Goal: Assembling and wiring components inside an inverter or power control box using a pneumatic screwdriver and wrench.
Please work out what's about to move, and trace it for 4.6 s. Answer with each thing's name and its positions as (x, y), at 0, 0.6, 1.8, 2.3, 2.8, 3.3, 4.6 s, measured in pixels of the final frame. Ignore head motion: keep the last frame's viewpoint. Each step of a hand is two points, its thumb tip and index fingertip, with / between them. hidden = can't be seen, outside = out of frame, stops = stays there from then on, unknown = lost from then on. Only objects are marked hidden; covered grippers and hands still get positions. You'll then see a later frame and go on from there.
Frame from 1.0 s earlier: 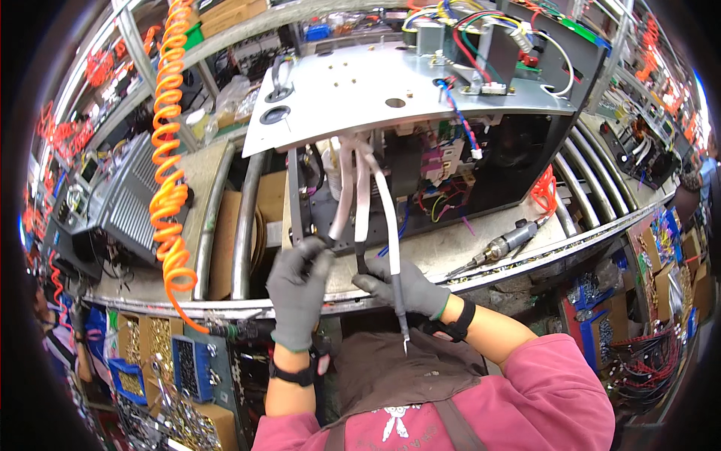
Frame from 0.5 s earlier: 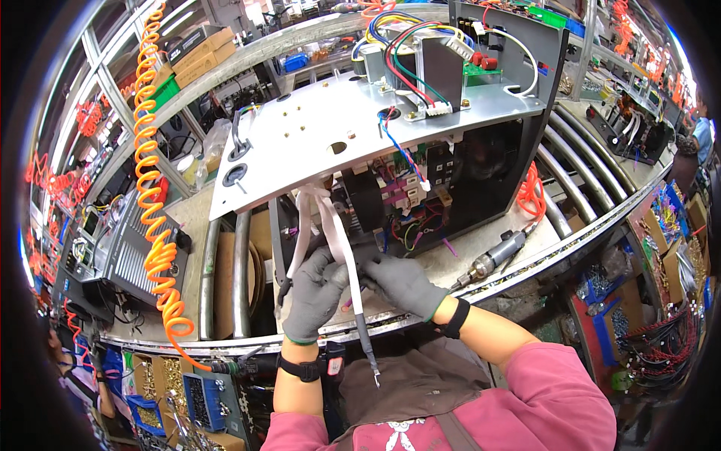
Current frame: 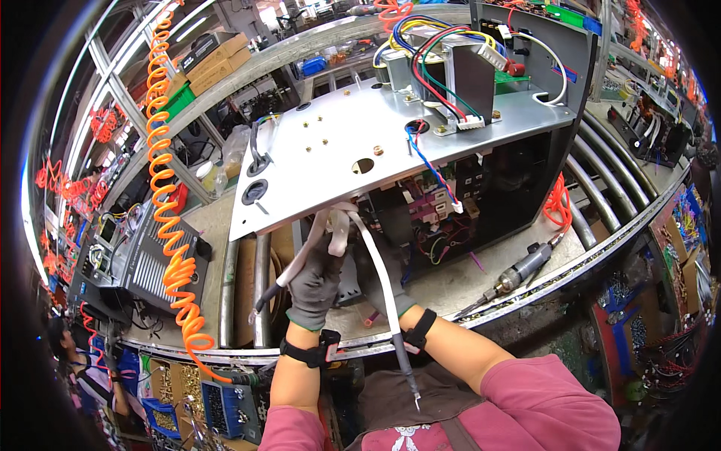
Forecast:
white sleeved cable with black end: (338, 237) (339, 237) (343, 234) (342, 228) (355, 229) (371, 224) (388, 196)
left hand: (343, 247)/(327, 217) (345, 245)/(332, 234) (341, 236)/(342, 221) (351, 226)/(352, 208) (350, 236)/(347, 215) (365, 226)/(353, 209) (372, 207)/(364, 196)
right hand: (355, 248)/(352, 234) (355, 251)/(354, 239) (355, 240)/(359, 224) (362, 236)/(359, 229) (365, 246)/(371, 229) (376, 237)/(385, 219) (389, 225)/(397, 206)

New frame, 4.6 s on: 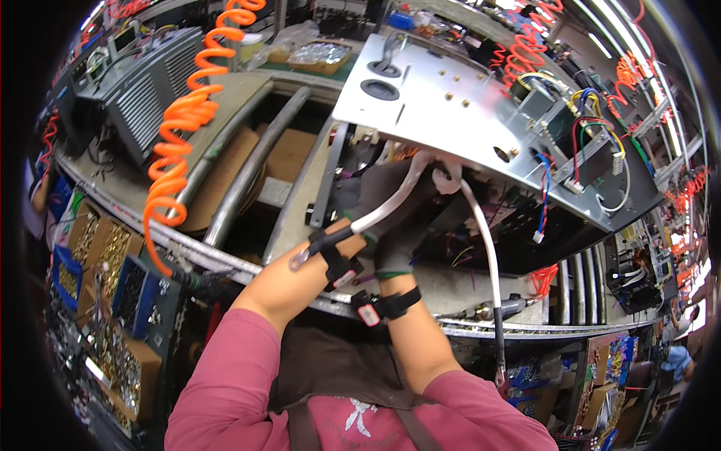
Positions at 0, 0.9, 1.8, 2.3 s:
white sleeved cable with black end: (446, 182) (443, 199) stops
white sleeved cable with black end and ring lug: (386, 209) (412, 240) (393, 189) hidden
left hand: (433, 181)/(427, 166) (375, 254)/(380, 245) (386, 144)/(390, 136) (398, 169)/(401, 157)
right hand: (413, 203)/(427, 192) (344, 298)/(339, 305) (399, 185)/(384, 191) (394, 184)/(385, 185)

